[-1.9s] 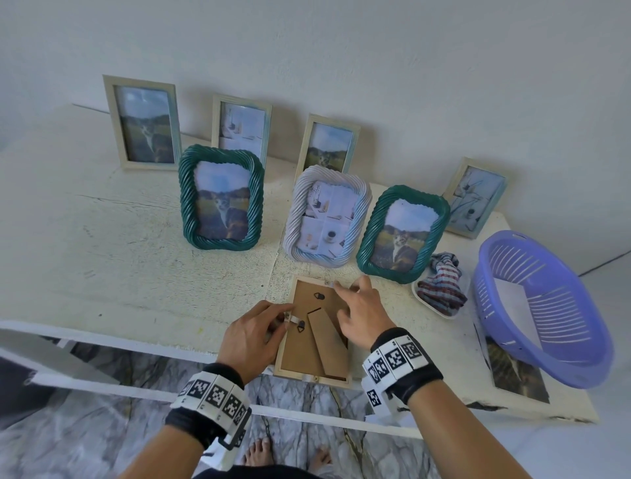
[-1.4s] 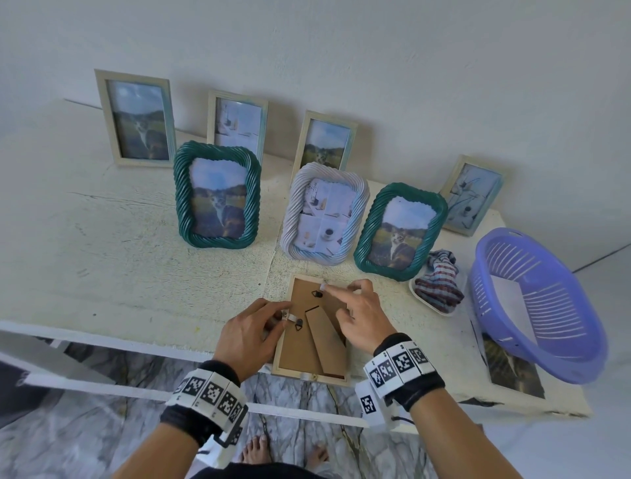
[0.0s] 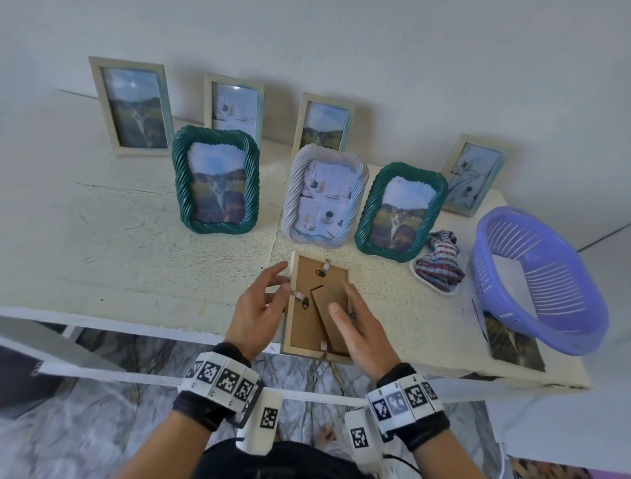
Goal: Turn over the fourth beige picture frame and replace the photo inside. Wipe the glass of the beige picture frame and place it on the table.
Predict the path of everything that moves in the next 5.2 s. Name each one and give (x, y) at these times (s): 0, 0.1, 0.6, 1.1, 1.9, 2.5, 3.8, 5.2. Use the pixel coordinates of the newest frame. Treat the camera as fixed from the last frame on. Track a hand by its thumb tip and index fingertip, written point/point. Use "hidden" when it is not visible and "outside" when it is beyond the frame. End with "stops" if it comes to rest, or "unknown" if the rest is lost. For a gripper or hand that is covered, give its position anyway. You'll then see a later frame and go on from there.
beige picture frame: (318, 307) (327, 305) (399, 315) (350, 300) (331, 298) (322, 302) (325, 306) (316, 298)
striped cloth: (440, 262) (440, 262) (440, 262) (442, 252) (406, 296) (341, 289) (340, 280) (327, 288)
left hand: (288, 283)/(287, 262) (293, 272)/(296, 257) (348, 291)/(351, 281) (322, 270)/(321, 246) (310, 263)/(298, 233) (296, 268)/(291, 234) (295, 268)/(289, 234) (284, 259)/(278, 230)
right hand: (330, 303)/(341, 277) (342, 300)/(347, 274) (420, 305)/(419, 288) (434, 268)/(435, 256) (414, 278)/(411, 264) (348, 318)/(338, 290) (356, 312)/(335, 282) (344, 319)/(320, 302)

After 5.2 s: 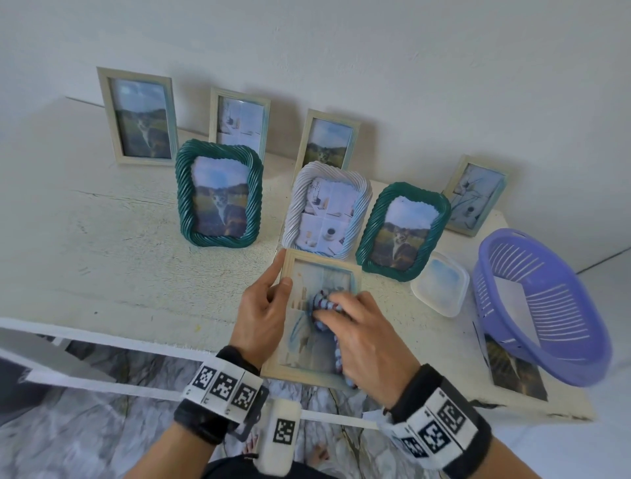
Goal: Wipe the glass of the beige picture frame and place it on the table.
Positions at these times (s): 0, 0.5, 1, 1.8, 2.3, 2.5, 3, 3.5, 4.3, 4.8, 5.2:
beige picture frame: (315, 319) (312, 316) (318, 314) (312, 315) (317, 315) (319, 314) (319, 311) (311, 306) (316, 324) (310, 321) (299, 314)
striped cloth: (327, 308) (313, 335) (316, 327) (303, 333) (311, 328) (313, 304) (304, 345) (328, 316) (302, 294) (302, 360) (436, 312)
left hand: (284, 277)/(280, 247) (280, 275)/(277, 244) (286, 272)/(280, 243) (285, 274)/(282, 243) (289, 279)/(288, 249) (289, 274)/(285, 245) (287, 273)/(286, 243) (276, 265)/(272, 235) (282, 282)/(284, 251) (273, 285)/(275, 253) (266, 278)/(267, 249)
right hand: (344, 342)/(320, 323) (337, 354)/(311, 349) (340, 343)/(317, 338) (325, 343)/(307, 347) (329, 342)/(311, 342) (325, 333)/(304, 314) (325, 365)/(302, 357) (352, 340)/(327, 329) (317, 324)/(296, 302) (316, 369)/(290, 362) (443, 289)/(439, 283)

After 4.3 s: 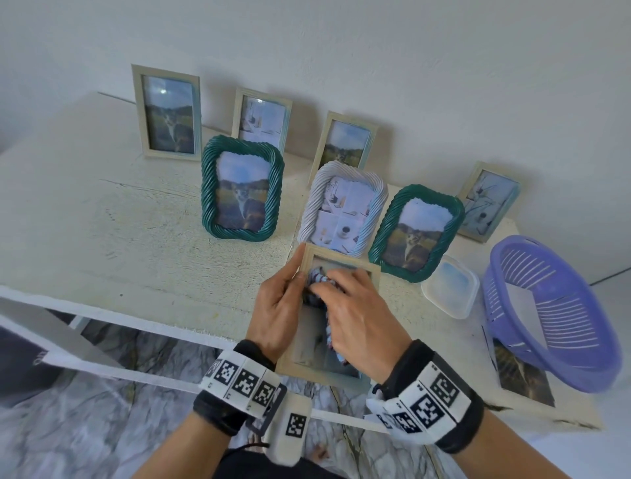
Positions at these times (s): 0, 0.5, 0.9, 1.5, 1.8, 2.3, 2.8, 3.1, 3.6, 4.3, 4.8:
beige picture frame: (331, 316) (325, 313) (315, 306) (315, 304) (328, 299) (352, 298) (341, 289) (347, 291) (407, 294) (512, 101) (451, 152)
striped cloth: (318, 286) (317, 349) (446, 312) (443, 277) (452, 284) stops
left hand: (300, 274)/(302, 245) (291, 276)/(294, 247) (284, 270)/(285, 242) (283, 268)/(287, 240) (292, 264)/(296, 240) (359, 292)/(334, 257) (349, 284)/(352, 274) (364, 290)/(335, 259) (363, 208)/(393, 251) (479, 40)/(485, 81) (436, 115)/(431, 136)
right hand: (332, 315)/(312, 293) (331, 357)/(306, 349) (455, 290)/(450, 284) (443, 278)/(453, 261) (404, 296)/(404, 279) (387, 297)/(366, 284) (364, 315)/(366, 302) (379, 301)/(368, 293) (458, 272)/(413, 271) (548, 92)/(543, 74) (473, 144)/(474, 135)

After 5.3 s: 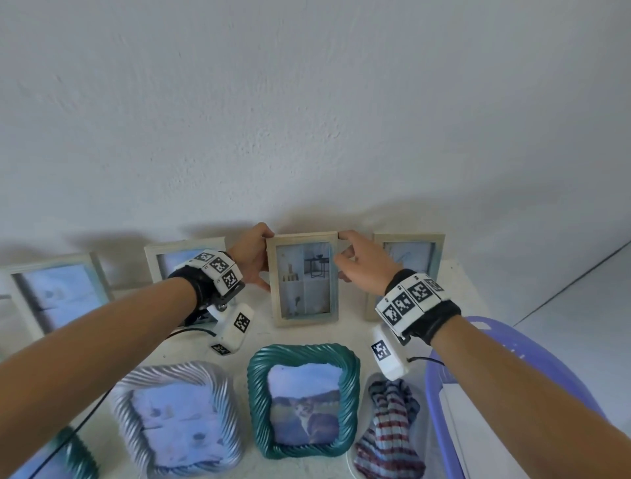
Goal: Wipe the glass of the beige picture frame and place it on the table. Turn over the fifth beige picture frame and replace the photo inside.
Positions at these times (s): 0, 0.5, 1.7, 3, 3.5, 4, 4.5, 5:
beige picture frame: (409, 263) (409, 263) (406, 340) outside outside outside outside outside
still-life collage photo: (409, 263) (409, 263) (406, 340) hidden hidden hidden hidden hidden
left hand: (274, 238)/(290, 254) (280, 221)/(278, 225) (352, 262)/(359, 258) outside outside outside stops
right hand: (334, 255)/(335, 233) (359, 245)/(352, 233) (486, 340)/(463, 300) outside outside outside outside outside

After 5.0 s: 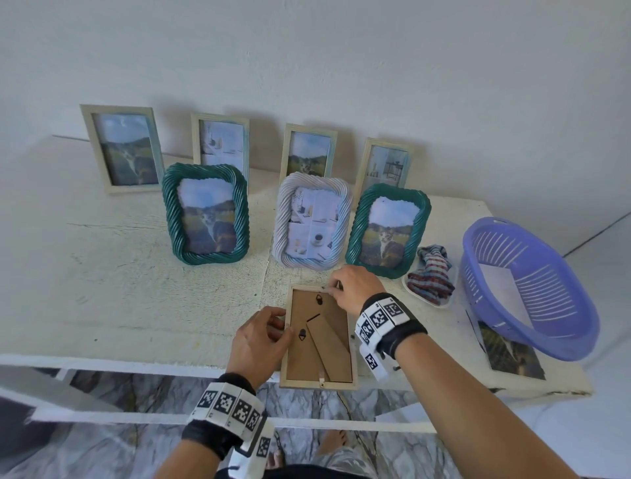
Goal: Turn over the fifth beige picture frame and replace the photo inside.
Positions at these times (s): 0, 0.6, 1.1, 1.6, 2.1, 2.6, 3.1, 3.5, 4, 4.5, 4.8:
brown backing board with stand: (320, 337) (316, 337) (317, 337) (316, 337) (362, 326) (379, 339) (385, 335) stops
still-life collage photo: hidden hidden hidden hidden (316, 335) (316, 335) (313, 333) (313, 333) (313, 332) (319, 321) (328, 317)
left hand: (291, 326)/(285, 315) (292, 330)/(285, 310) (292, 331)/(286, 310) (288, 333)/(287, 307) (286, 331)/(286, 307) (287, 330)/(286, 307) (287, 330)/(285, 306) (286, 331)/(285, 306) (287, 330)/(286, 306) (288, 313)/(287, 301) (297, 318)/(295, 304)
right hand: (329, 287)/(332, 292) (324, 352)/(332, 352) (318, 389)/(318, 386) (310, 348)/(320, 332) (358, 337)/(360, 315) (342, 343)/(351, 313) (293, 371)/(312, 301) (293, 367)/(311, 297) (291, 370)/(313, 296) (294, 353)/(320, 284) (326, 334)/(340, 288)

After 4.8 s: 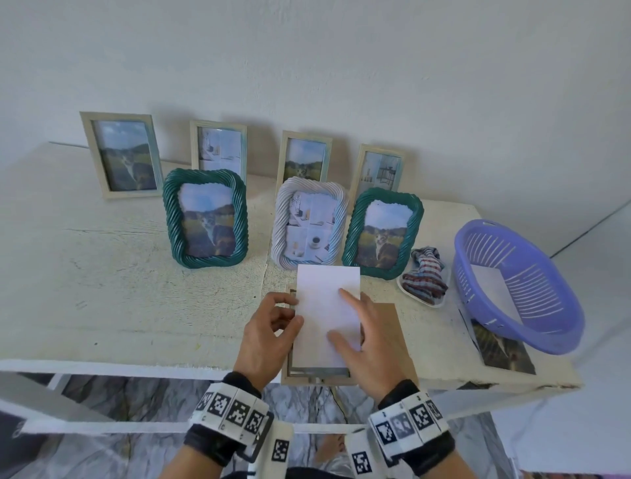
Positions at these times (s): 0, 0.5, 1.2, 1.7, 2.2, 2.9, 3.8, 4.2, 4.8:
beige picture frame: (317, 346) (309, 332) (309, 332) (309, 332) (309, 332) (309, 332) (309, 332) (309, 332) (316, 336)
still-life collage photo: (327, 316) (351, 334) (512, 397) (521, 353) (508, 354) stops
purple plastic basket: (518, 285) (518, 285) (518, 285) (528, 274) (518, 287) (524, 289) stops
photo with blank white back: (495, 293) (495, 293) (495, 293) (495, 293) (495, 293) (496, 297) (553, 246) (415, 291) (329, 331)
left hand: (297, 318)/(295, 305) (343, 314)/(357, 312) (497, 328)/(498, 296) (518, 304)/(506, 285) (499, 331)/(496, 309) (525, 334)/(502, 309) (495, 277)/(483, 258) (378, 285)/(379, 277) (286, 327)/(285, 312)
right hand: (326, 332)/(339, 288) (384, 341)/(388, 315) (553, 426)/(546, 415) (553, 358)/(547, 356) (563, 346)/(564, 354) (493, 286)/(485, 269) (571, 214)/(544, 201) (443, 265)/(445, 240) (352, 336)/(350, 319)

